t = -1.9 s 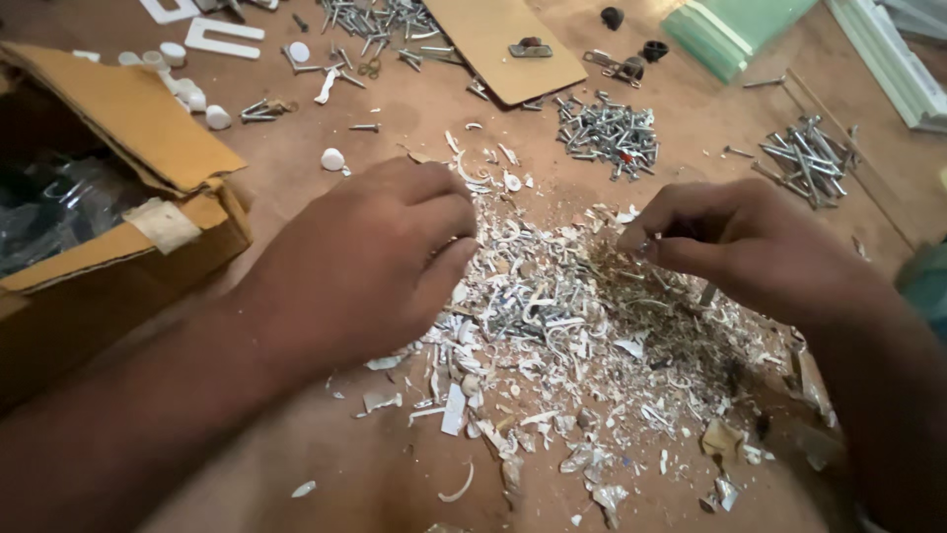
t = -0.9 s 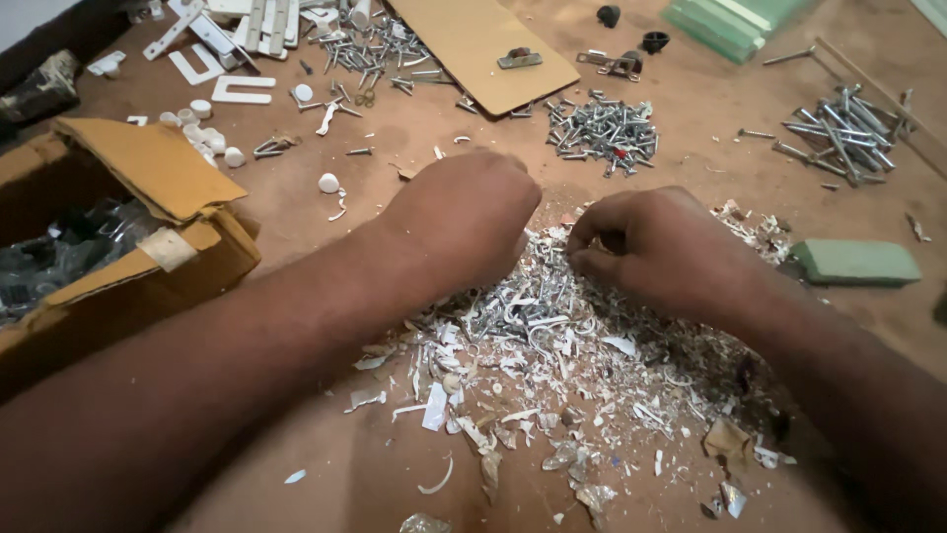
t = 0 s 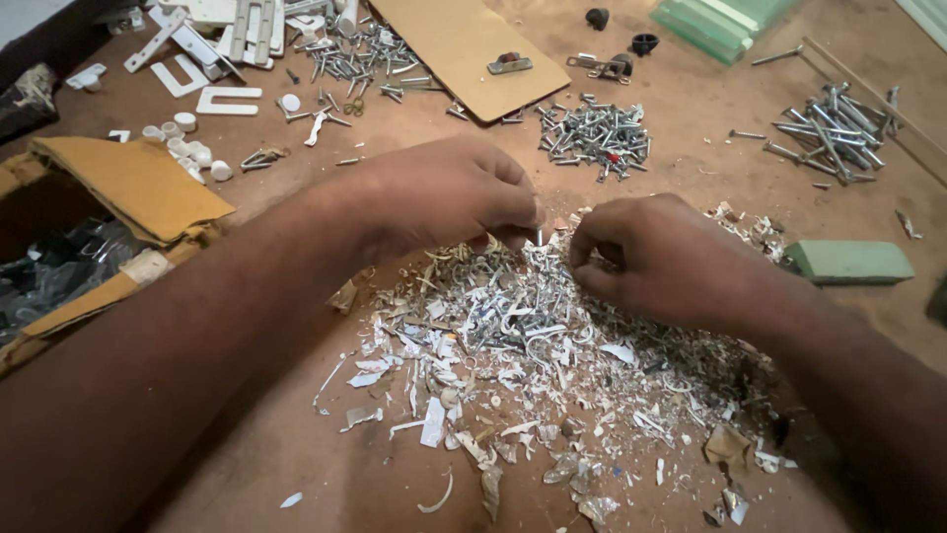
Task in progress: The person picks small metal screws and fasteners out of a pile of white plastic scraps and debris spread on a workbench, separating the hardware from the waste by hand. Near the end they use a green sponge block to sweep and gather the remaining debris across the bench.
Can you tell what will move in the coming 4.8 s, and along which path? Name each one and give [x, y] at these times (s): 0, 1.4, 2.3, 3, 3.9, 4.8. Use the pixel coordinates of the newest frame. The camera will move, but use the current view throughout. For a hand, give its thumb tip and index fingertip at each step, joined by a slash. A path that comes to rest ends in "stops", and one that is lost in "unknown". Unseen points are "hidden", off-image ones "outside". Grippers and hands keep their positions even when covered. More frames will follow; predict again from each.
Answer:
left hand: [533, 211]/[532, 238] [549, 266]/[550, 268] [517, 224]/[531, 220] [539, 260]/[532, 257] [512, 204]/[518, 202] [541, 245]/[536, 241]
right hand: [575, 275]/[577, 263] [645, 230]/[640, 251] [601, 260]/[604, 259] [589, 246]/[603, 279] [579, 256]/[570, 244] [656, 190]/[670, 212]

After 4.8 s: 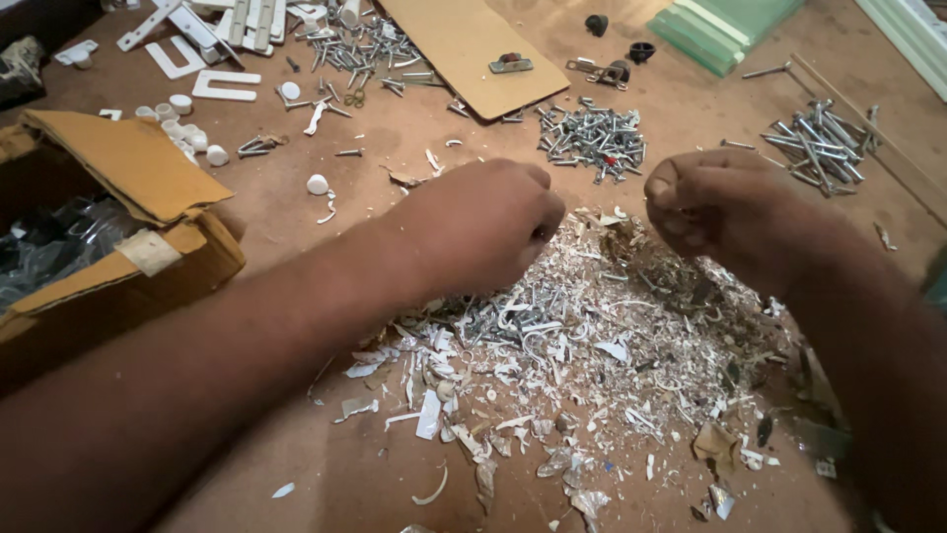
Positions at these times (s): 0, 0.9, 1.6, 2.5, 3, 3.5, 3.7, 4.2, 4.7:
bunch of small silver screws: hidden hidden hidden [674, 219] [702, 200] [728, 183] [697, 167] [689, 143] [699, 149]
small silver screw: hidden hidden hidden [529, 206] [566, 235] hidden hidden hidden hidden
left hand: [537, 243]/[532, 239] [519, 253]/[531, 255] [529, 244]/[525, 244] [524, 195]/[541, 201] [568, 216]/[571, 231] [537, 251]/[512, 248] [518, 228]/[516, 221] [551, 133]/[546, 126] [606, 92]/[612, 54]
right hand: [651, 192]/[664, 214] [654, 280]/[650, 266] [646, 262]/[652, 250] [710, 245]/[654, 222] [589, 246]/[588, 251] [716, 149]/[696, 145] [730, 126]/[673, 146] [696, 156]/[671, 129] [718, 132]/[688, 135]

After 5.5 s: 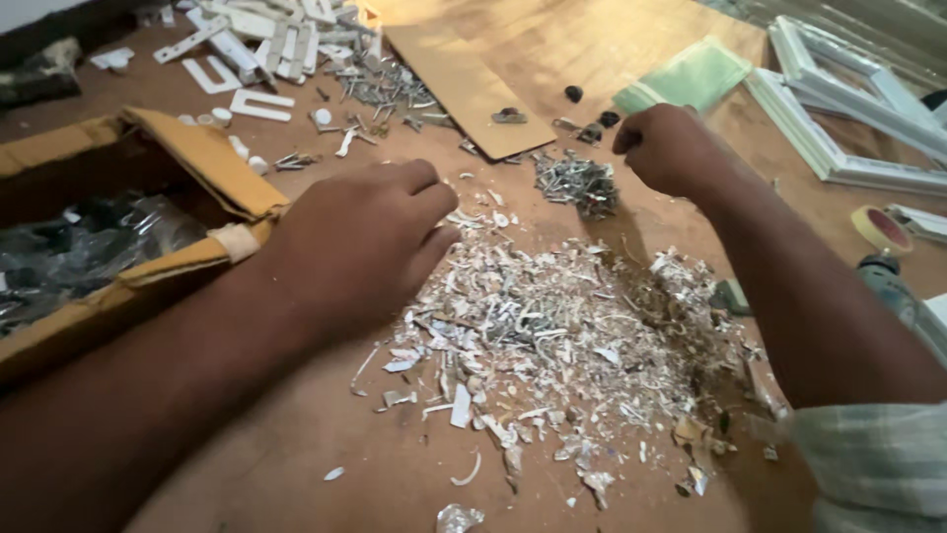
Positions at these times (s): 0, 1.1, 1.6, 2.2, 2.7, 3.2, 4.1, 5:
left hand: [447, 236]/[432, 221] [429, 239]/[438, 227] [423, 246]/[432, 231] [428, 257]/[435, 241] [427, 260]/[434, 243] [426, 264]/[430, 247] [427, 267]/[425, 249] [444, 258]/[441, 238]
right hand: [630, 160]/[619, 149] [570, 279]/[569, 251] [523, 288]/[516, 276] [572, 319]/[554, 297] [544, 375]/[539, 344] [652, 307]/[649, 297] [628, 277]/[607, 274] [567, 304]/[568, 298]

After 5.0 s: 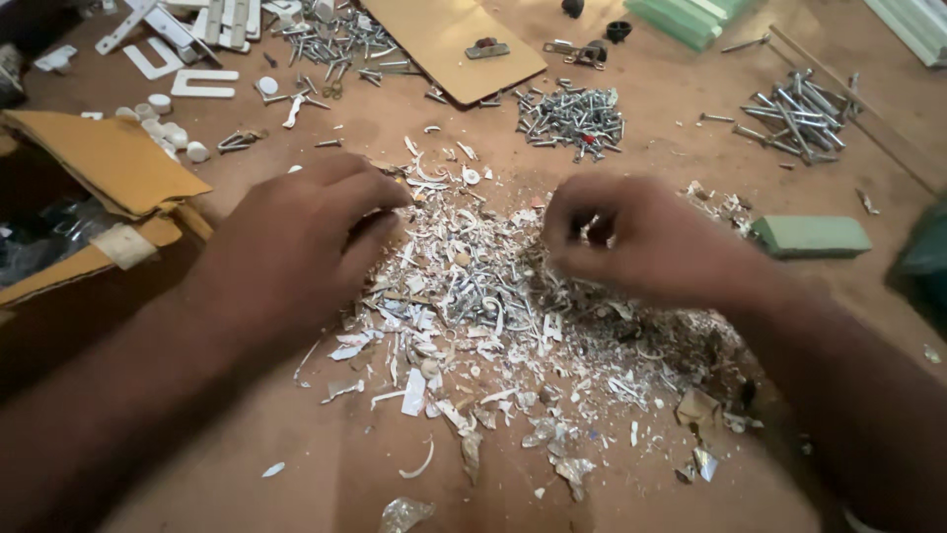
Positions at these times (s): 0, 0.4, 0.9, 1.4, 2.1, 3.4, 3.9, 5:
left hand: [399, 226]/[398, 204] [492, 266]/[498, 257] [518, 300]/[529, 302] [501, 302]/[510, 292] [506, 249]/[526, 226] [544, 226]/[536, 233] [528, 226]/[521, 244] [533, 307]/[535, 312]
right hand: [560, 262]/[562, 255] [563, 308]/[566, 288] [604, 234]/[605, 246] [568, 292]/[586, 286] [577, 298]/[582, 283] [599, 308]/[599, 293] [640, 206]/[646, 218] [633, 190]/[647, 211]

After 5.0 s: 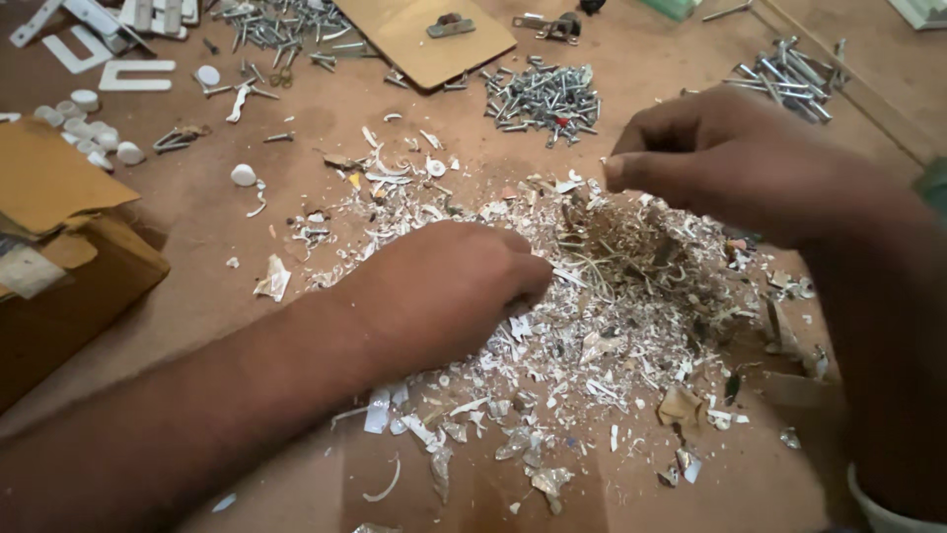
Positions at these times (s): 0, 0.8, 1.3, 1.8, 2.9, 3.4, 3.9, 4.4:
left hand: [507, 303]/[510, 308] [471, 133]/[473, 168] [472, 32]/[466, 29] [461, 237]/[473, 221] [464, 251]/[454, 241] [465, 248]/[449, 240] [473, 252]/[456, 246] [466, 248]/[453, 244]
right hand: [609, 174]/[625, 195] [675, 135]/[654, 133] [678, 44]/[647, 25] [526, 259]/[520, 239] [580, 264]/[571, 256] [527, 267]/[535, 256] [517, 244]/[526, 235] [540, 220]/[546, 232]

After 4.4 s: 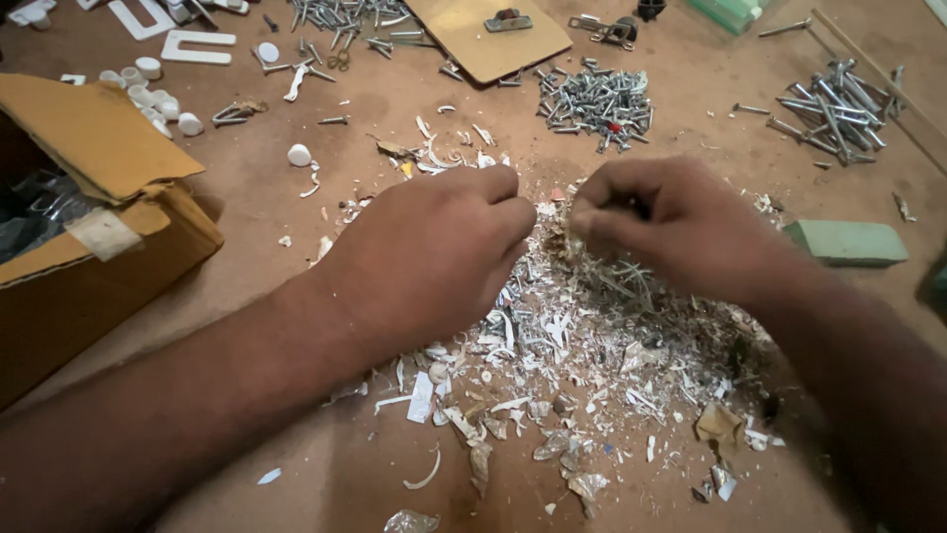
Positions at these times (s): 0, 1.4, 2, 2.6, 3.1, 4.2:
left hand: [513, 247]/[499, 242] [528, 270]/[517, 249] [527, 246]/[518, 235] [480, 221]/[504, 220] [525, 210]/[530, 201] [504, 219]/[495, 196]
right hand: [583, 224]/[587, 237] [557, 267]/[558, 250] [588, 242]/[587, 239] [581, 257]/[584, 245] [593, 234]/[603, 256] [586, 270]/[572, 258]

